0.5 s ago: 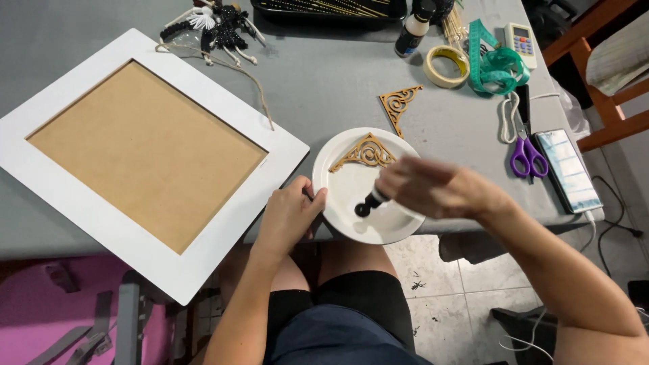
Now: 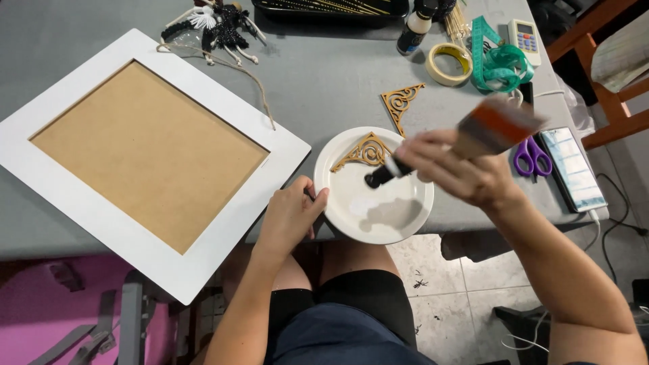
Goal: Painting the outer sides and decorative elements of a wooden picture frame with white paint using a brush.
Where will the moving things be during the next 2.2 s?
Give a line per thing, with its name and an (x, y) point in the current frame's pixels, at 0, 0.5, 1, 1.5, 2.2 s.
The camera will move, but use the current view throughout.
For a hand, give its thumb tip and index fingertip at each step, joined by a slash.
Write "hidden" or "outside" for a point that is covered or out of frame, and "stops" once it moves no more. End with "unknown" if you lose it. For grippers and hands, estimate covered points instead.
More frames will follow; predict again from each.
small paint bottle with black flip cap: (399, 165) (385, 186) (386, 187) (384, 189) (399, 184)
wide paintbrush with orange bristles: (481, 140) (443, 158) (425, 148) (417, 149) (442, 142)
right hand: (412, 162)/(399, 150) (395, 174)/(382, 173) (401, 165)/(397, 175) (387, 170)/(392, 178) (412, 175)/(400, 172)

